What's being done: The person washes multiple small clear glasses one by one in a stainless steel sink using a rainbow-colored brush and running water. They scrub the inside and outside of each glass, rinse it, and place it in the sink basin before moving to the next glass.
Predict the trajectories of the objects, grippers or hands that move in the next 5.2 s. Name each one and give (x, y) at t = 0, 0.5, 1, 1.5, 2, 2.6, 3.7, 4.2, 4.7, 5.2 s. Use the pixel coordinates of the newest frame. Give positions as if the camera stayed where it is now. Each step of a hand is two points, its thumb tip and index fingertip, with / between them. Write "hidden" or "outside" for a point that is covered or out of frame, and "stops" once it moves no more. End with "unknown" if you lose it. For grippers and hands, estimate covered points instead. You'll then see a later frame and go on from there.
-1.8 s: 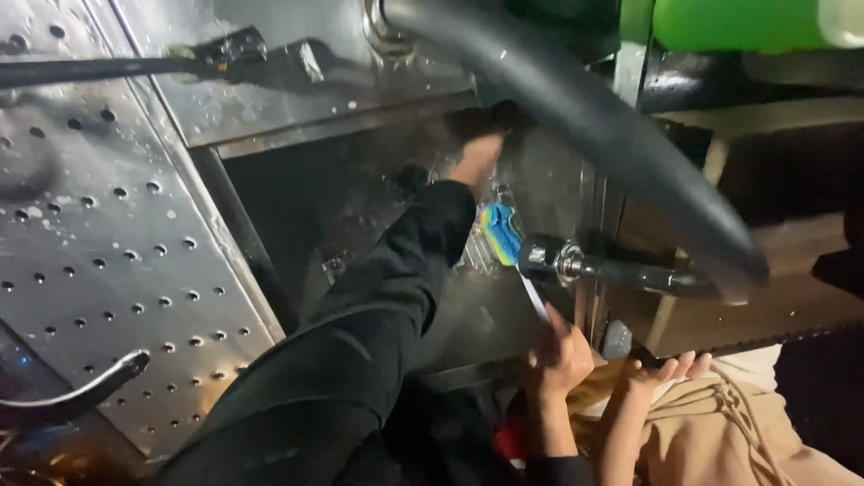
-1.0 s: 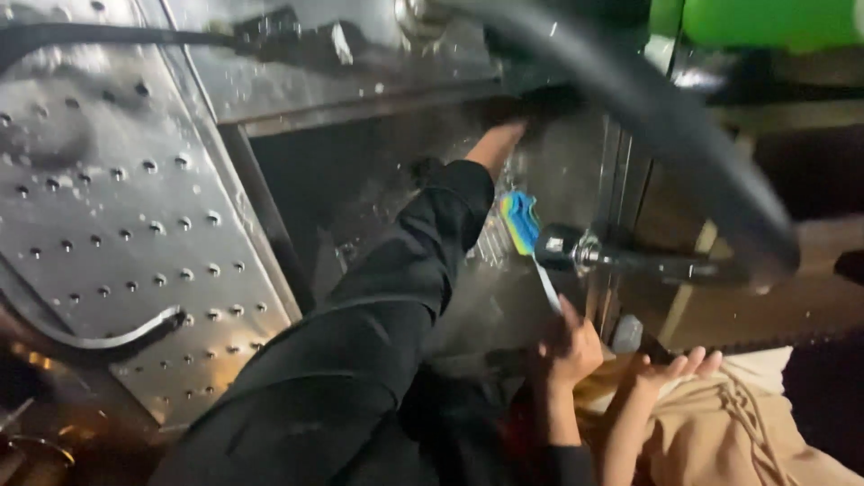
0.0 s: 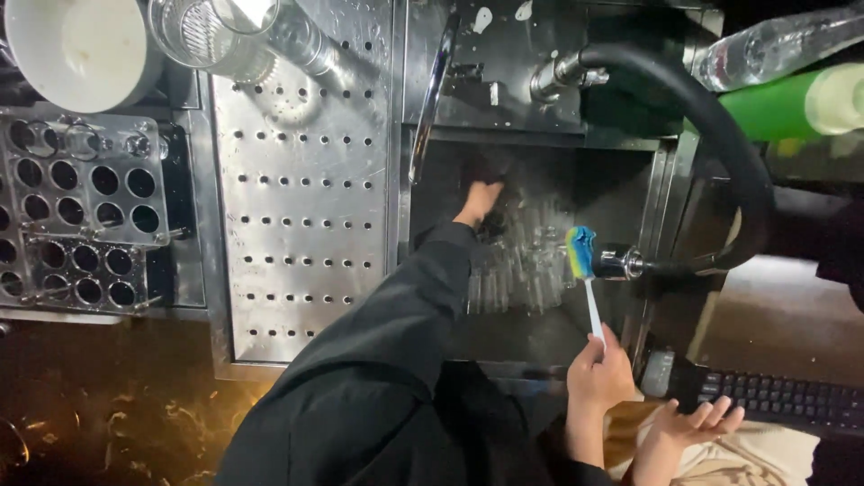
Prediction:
rainbow sponge brush with white handle: (586, 275) (585, 274) (575, 274) (516, 294) (493, 246) (502, 268) (527, 236) (583, 224) (654, 224) (596, 283)
small clear shot glass: hidden hidden (528, 222) (500, 224) (485, 203) (481, 195) (491, 214) (505, 232) (514, 242) (554, 194)
left hand: (502, 183)/(496, 195) (520, 178)/(507, 184) (525, 212)/(510, 190) (507, 212)/(491, 189) (491, 195)/(488, 176) (484, 174)/(483, 180) (476, 194)/(499, 210) (495, 219)/(507, 239) (521, 237)/(512, 242) (576, 203)/(569, 198)
right hand: (602, 339)/(604, 326) (598, 338)/(601, 325) (579, 343)/(581, 329) (531, 356)/(537, 338) (501, 298)/(488, 285) (517, 337)/(500, 321) (536, 308)/(538, 289) (583, 300)/(603, 270) (660, 303)/(673, 273) (616, 342)/(616, 334)

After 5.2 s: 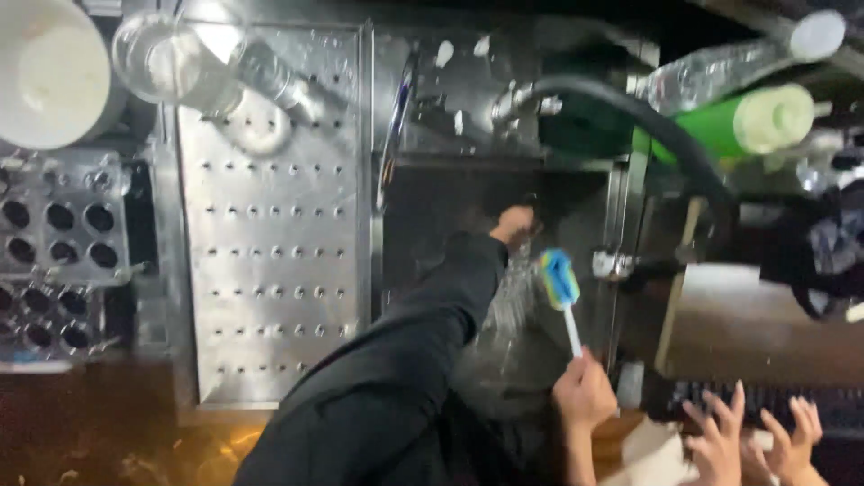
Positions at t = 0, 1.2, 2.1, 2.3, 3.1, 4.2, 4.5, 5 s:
rainbow sponge brush with white handle: (566, 304) (576, 310) (579, 281) (532, 305) (468, 268) (494, 294) (501, 281) (512, 281)
small clear shot glass: hidden hidden (497, 301) (478, 264) (459, 235) (473, 252) (468, 261) (472, 267)
left hand: (543, 228)/(537, 224) (529, 236)/(524, 243) (498, 296)/(499, 285) (478, 265)/(485, 248) (472, 234)/(475, 237) (464, 234)/(473, 231) (455, 234)/(478, 242) (464, 240)/(480, 256)
right hand: (589, 362)/(588, 354) (589, 370)/(583, 362) (762, 432)/(768, 392) (544, 364)/(540, 353) (483, 318)/(468, 311) (507, 361)/(509, 344) (502, 352)/(506, 334) (509, 352)/(513, 332)

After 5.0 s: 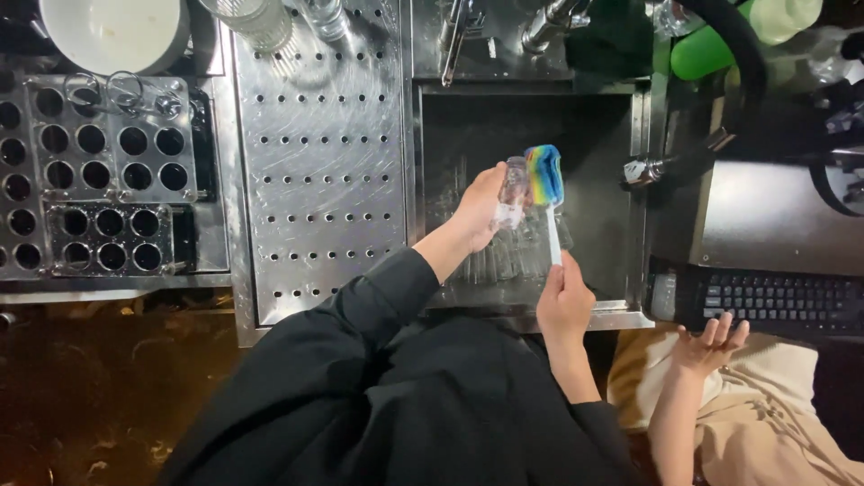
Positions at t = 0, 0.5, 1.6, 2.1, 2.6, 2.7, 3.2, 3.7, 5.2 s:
rainbow sponge brush with white handle: (549, 204) (604, 214) (596, 239) (599, 234) (601, 226) (605, 219) (565, 216) (531, 216) (566, 235)
small clear shot glass: (512, 192) (518, 173) hidden hidden hidden hidden hidden hidden hidden
small clear shot glass: hidden hidden hidden hidden (557, 200) (555, 210) (522, 140) (508, 149) (522, 134)
left hand: (504, 164)/(518, 181) (527, 164)/(514, 163) (556, 173)/(560, 169) (567, 201)/(545, 199) (565, 189)/(573, 193) (559, 188)/(559, 198) (536, 147)/(516, 109) (522, 134)/(497, 116) (520, 94)/(531, 103)
right hand: (550, 270)/(552, 254) (614, 266)/(618, 257) (607, 291)/(613, 282) (613, 285)/(612, 280) (615, 278)/(615, 273) (615, 272)/(618, 265) (585, 274)/(586, 267) (548, 274)/(552, 263) (577, 299)/(560, 288)

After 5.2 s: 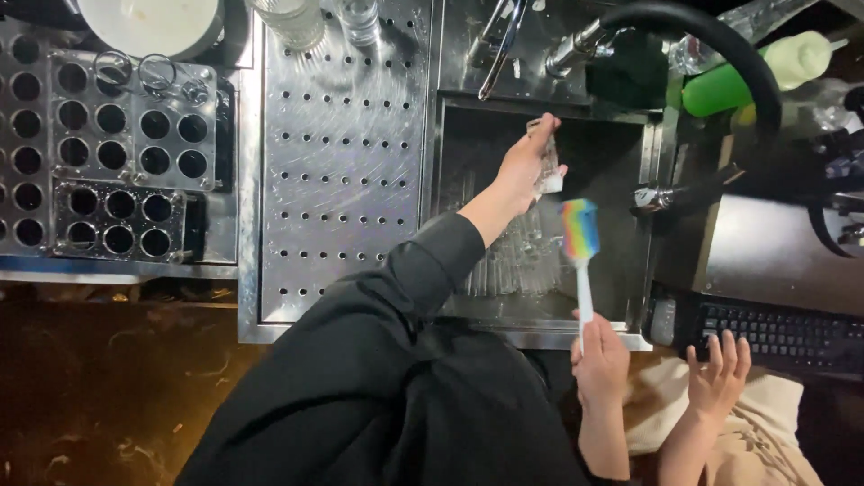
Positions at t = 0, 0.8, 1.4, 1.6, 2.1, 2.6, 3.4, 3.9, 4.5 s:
rainbow sponge brush with white handle: (582, 258) (556, 220) (568, 217) (558, 221) (554, 219) (552, 219) (575, 218) stops
small clear shot glass: (545, 157) (538, 192) (534, 195) (534, 197) (529, 203) (531, 205) (540, 222) (531, 216) (541, 215)
left hand: (548, 119)/(556, 128) (523, 159)/(551, 178) (536, 163)/(538, 177) (526, 169)/(537, 183) (525, 175)/(536, 188) (526, 179)/(536, 191) (548, 193)/(553, 209) (537, 181)/(542, 192) (551, 189)/(543, 200)
right hand: (590, 321)/(572, 309) (572, 282)/(573, 270) (572, 281)/(572, 269) (568, 282)/(570, 270) (565, 280)/(566, 269) (565, 280)/(567, 270) (580, 280)/(584, 272) (576, 283)/(576, 275) (574, 286)/(576, 276)

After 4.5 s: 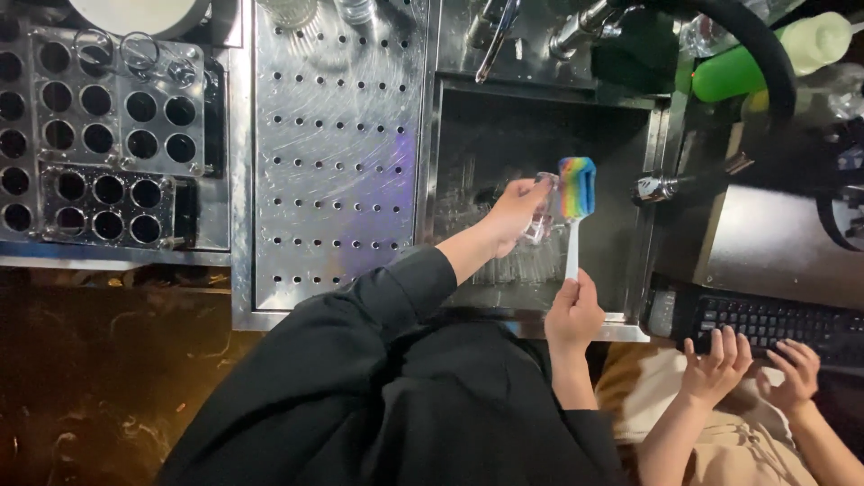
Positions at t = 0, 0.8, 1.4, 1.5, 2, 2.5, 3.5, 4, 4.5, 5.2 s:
rainbow sponge brush with white handle: (575, 217) (607, 227) (619, 230) (621, 233) (609, 243) (605, 246) (607, 243) (610, 239) (612, 226) (579, 227)
small clear shot glass: (539, 208) (526, 207) (556, 205) (553, 199) (532, 196) hidden hidden hidden hidden hidden
small clear shot glass: hidden hidden hidden hidden hidden hidden hidden (534, 212) (553, 220) (531, 202)
left hand: (550, 181)/(542, 192) (539, 195)/(535, 199) (558, 199)/(556, 203) (554, 188)/(554, 194) (533, 172)/(532, 182) (561, 179)/(558, 186) (516, 214)/(512, 212) (537, 209)/(541, 201) (553, 196)/(552, 202) (532, 217)/(530, 183)
right hand: (571, 280)/(573, 270) (607, 286)/(610, 279) (613, 289)/(618, 283) (614, 290)/(618, 285) (608, 300)/(611, 296) (603, 301)/(608, 295) (606, 299)/(610, 296) (607, 296)/(611, 292) (611, 283)/(614, 280) (588, 286)/(589, 281)

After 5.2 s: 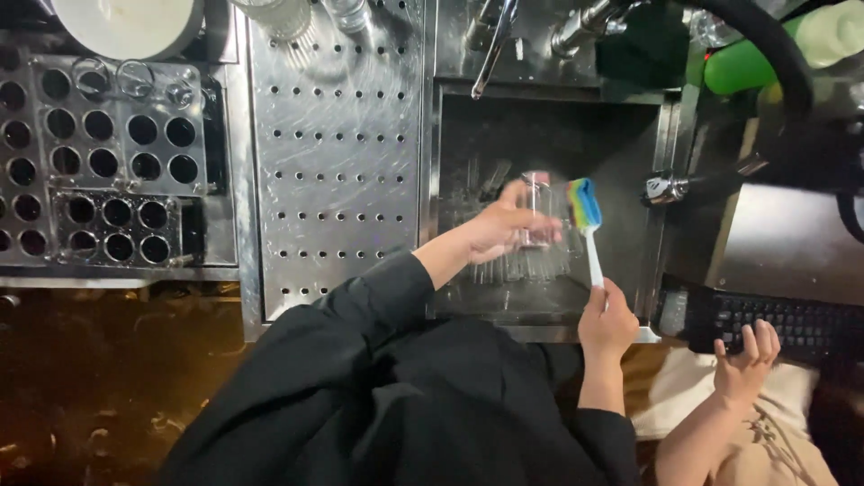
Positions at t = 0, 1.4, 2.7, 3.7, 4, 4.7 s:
rainbow sponge brush with white handle: (589, 229) (504, 215) (535, 219) (532, 219) (544, 216) (620, 230)
small clear shot glass: (537, 209) (493, 181) (508, 196) (509, 212) (511, 207) (519, 206)
left hand: (538, 226)/(536, 190) (510, 155)/(490, 154) (492, 163)/(517, 179) (506, 173)/(527, 197) (505, 173)/(520, 180) (531, 204)/(523, 195)
right hand: (598, 289)/(600, 284) (518, 268)/(521, 257) (548, 283)/(549, 273) (548, 283)/(549, 270) (550, 282)/(553, 271) (617, 283)/(621, 278)

